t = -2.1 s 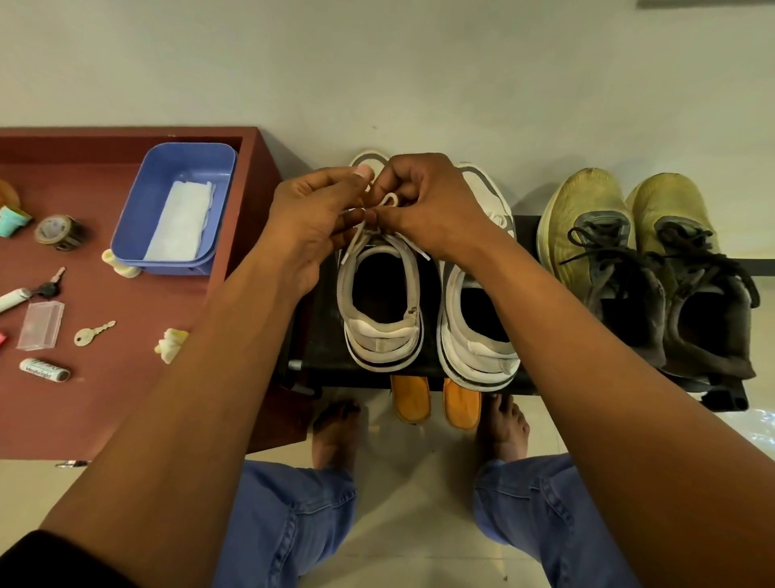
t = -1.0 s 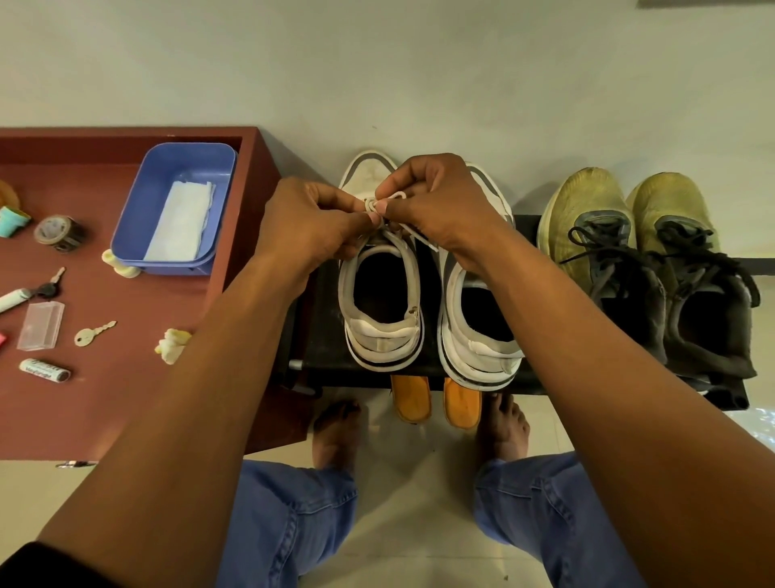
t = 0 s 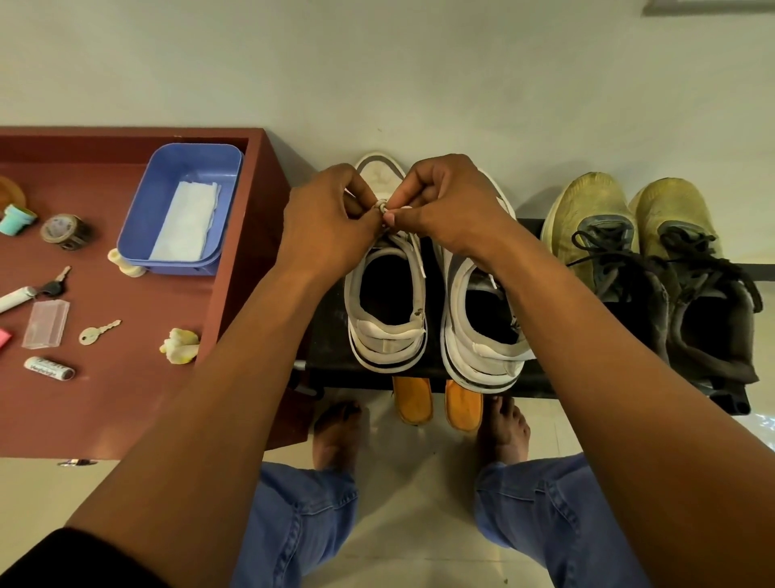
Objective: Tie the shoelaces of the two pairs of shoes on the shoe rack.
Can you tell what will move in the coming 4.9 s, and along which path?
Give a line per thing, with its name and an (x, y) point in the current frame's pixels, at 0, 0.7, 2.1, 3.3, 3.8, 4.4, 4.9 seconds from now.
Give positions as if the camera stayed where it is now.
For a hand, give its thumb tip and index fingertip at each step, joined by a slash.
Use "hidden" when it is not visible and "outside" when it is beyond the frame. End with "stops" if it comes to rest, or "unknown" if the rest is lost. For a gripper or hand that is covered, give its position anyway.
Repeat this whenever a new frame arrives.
white sneaker's shoelace: (383, 211) (380, 209) (377, 225) (380, 233) (385, 236) (390, 223) (387, 206)
left hand: (381, 210)/(369, 202) (381, 210)/(376, 197) (355, 207)/(342, 220) (374, 236)/(353, 225) (351, 250)/(352, 244) (377, 254)/(372, 257) (378, 241)/(374, 246)
right hand: (390, 218)/(397, 211) (390, 218)/(394, 209) (397, 232)/(406, 227) (381, 247)/(407, 218) (433, 248)/(443, 247) (417, 263)/(412, 246) (405, 247)/(407, 230)

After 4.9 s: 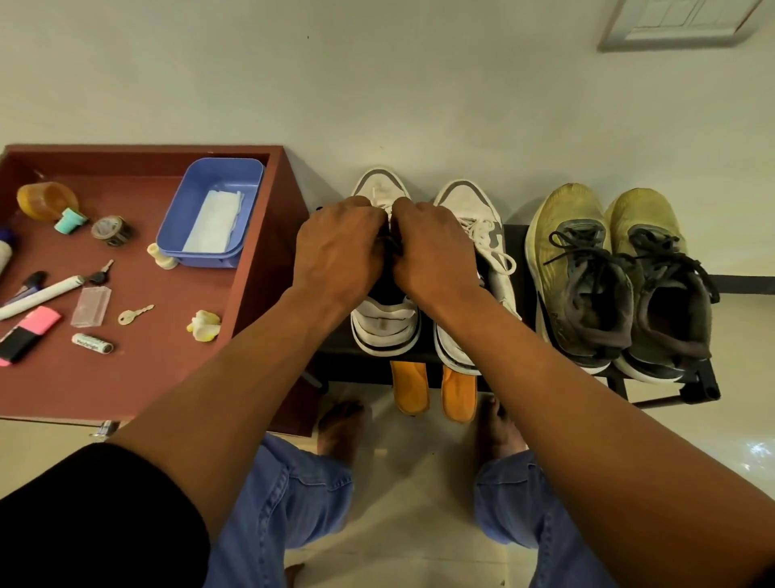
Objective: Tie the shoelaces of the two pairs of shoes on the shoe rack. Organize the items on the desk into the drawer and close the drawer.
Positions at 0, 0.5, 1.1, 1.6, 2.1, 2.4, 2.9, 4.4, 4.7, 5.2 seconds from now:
white sneaker's shoelace: (385, 206) (383, 220) (385, 218) (379, 221) stops
red-brown drawer: hidden hidden hidden hidden (18, 512) (18, 512) (45, 465) (64, 476) (41, 508) (35, 520)
left hand: (376, 234)/(373, 239) (367, 236)/(368, 231) (377, 232)/(369, 231) (285, 276)/(291, 271) outside/(11, 404) outside/(8, 475) (86, 437)/(86, 427) (89, 503)/(66, 499) (71, 547)/(45, 553) (60, 569)/(36, 576)
right hand: (400, 241)/(401, 226) (399, 239)/(404, 237) (399, 240)/(404, 235) (339, 266)/(336, 260) (20, 427)/(7, 415) outside (37, 439)/(25, 421) (70, 420)/(61, 396) (77, 426)/(69, 406) (87, 430)/(72, 409)

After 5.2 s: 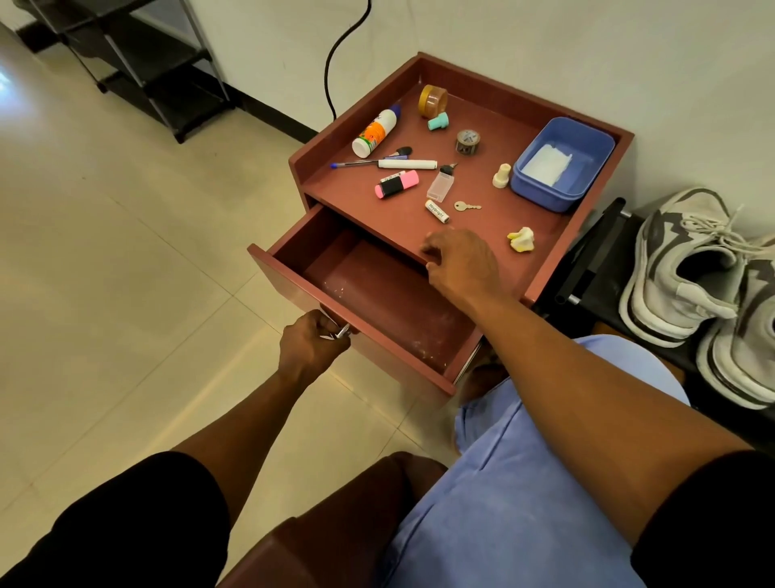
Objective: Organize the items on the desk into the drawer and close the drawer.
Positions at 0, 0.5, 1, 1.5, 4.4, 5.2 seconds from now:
silver key: (465, 206) (465, 206) (465, 206) (462, 207) (415, 359) (415, 359)
white battery: (437, 211) (437, 211) (437, 211) (439, 219) (385, 340) (385, 340)
left hand: (348, 341)/(336, 335) (320, 270)/(328, 252) (427, 215)/(435, 195) (428, 223)/(446, 214) (394, 285)/(400, 279) (396, 186)/(389, 172)
right hand: (428, 264)/(423, 246) (427, 254)/(423, 243) (467, 207)/(461, 197) (462, 209)/(459, 206) (414, 296)/(409, 297) (423, 185)/(432, 174)

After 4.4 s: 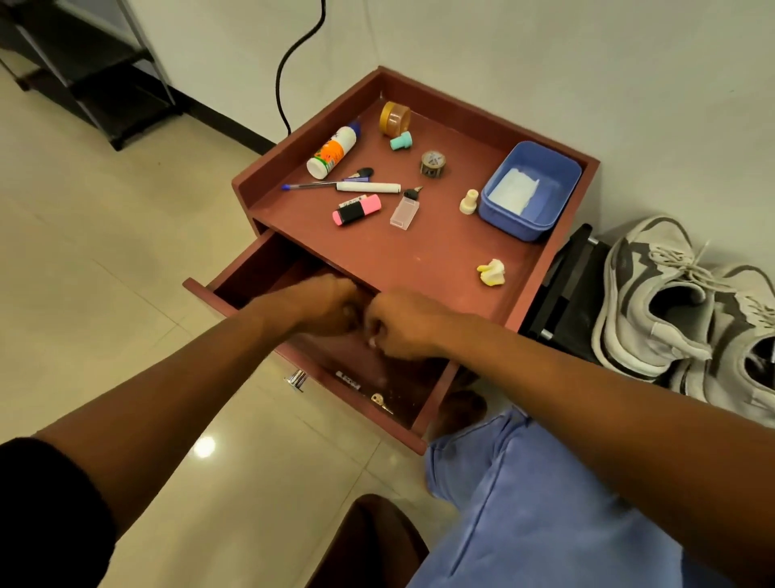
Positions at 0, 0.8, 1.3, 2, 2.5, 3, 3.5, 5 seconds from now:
pink and black highlighter: (356, 211) (363, 208) (342, 255) (297, 325) stops
clear plastic case: (404, 212) (400, 227) (397, 238) (335, 354) (322, 355) stops
white battery: (351, 201) (351, 201) (351, 201) (351, 201) (351, 201) (351, 201) (358, 202) (348, 338)
white marker: (368, 187) (368, 187) (368, 187) (368, 187) (368, 187) (368, 187) (373, 187) (377, 365)
left hand: (356, 324)/(362, 316) (356, 212)/(349, 196) (328, 269)/(336, 248) (286, 328)/(298, 318) (281, 324)/(293, 315) (298, 266)/(313, 269) (359, 204)/(352, 189) (341, 338)/(350, 324)
right hand: (377, 339)/(372, 340) (386, 212)/(396, 199) (373, 262)/(388, 224) (343, 354)/(343, 342) (339, 355)/(331, 334) (355, 273)/(341, 266) (390, 179)/(385, 168) (397, 372)/(386, 357)

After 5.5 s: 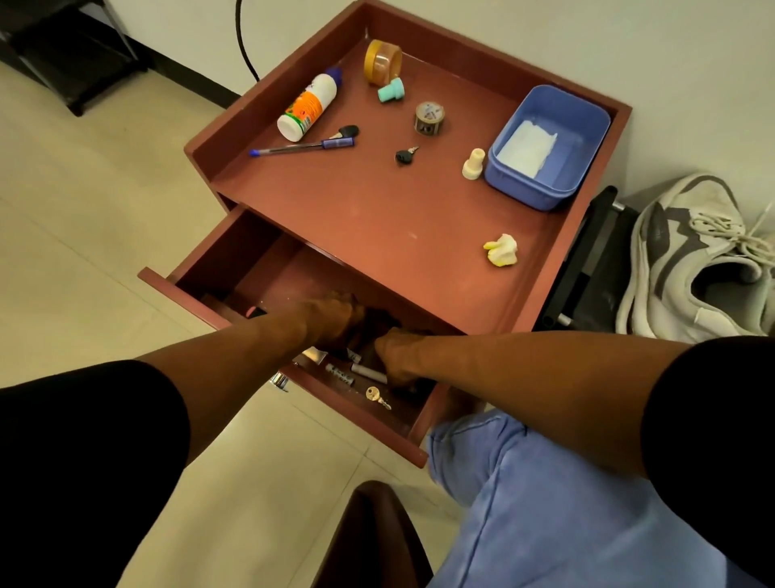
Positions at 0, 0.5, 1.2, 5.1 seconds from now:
white battery: (341, 342) (346, 357) stops
blue ballpoint pen: (303, 148) (303, 148) (332, 130) (273, 283)
black-headed key: (406, 155) (406, 155) (404, 157) (290, 319)

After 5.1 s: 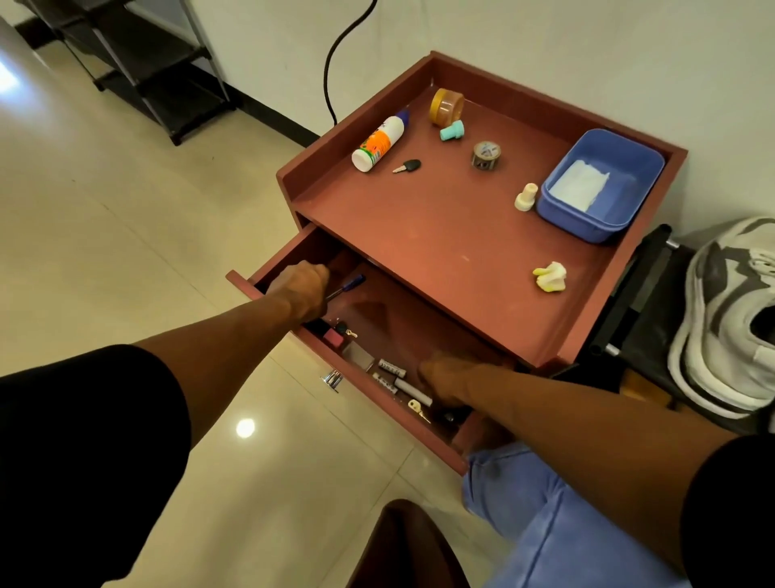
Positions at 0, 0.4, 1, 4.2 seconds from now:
white marker: (413, 392) (410, 383) (347, 303) (319, 293)
black-headed key: (409, 166) (409, 166) (409, 166) (422, 187)
white and orange glue bottle: (379, 142) (379, 142) (379, 142) (377, 168)
left hand: (317, 293)/(317, 282) (324, 281)/(325, 275) (294, 280)/(314, 268) (374, 188)/(364, 163)

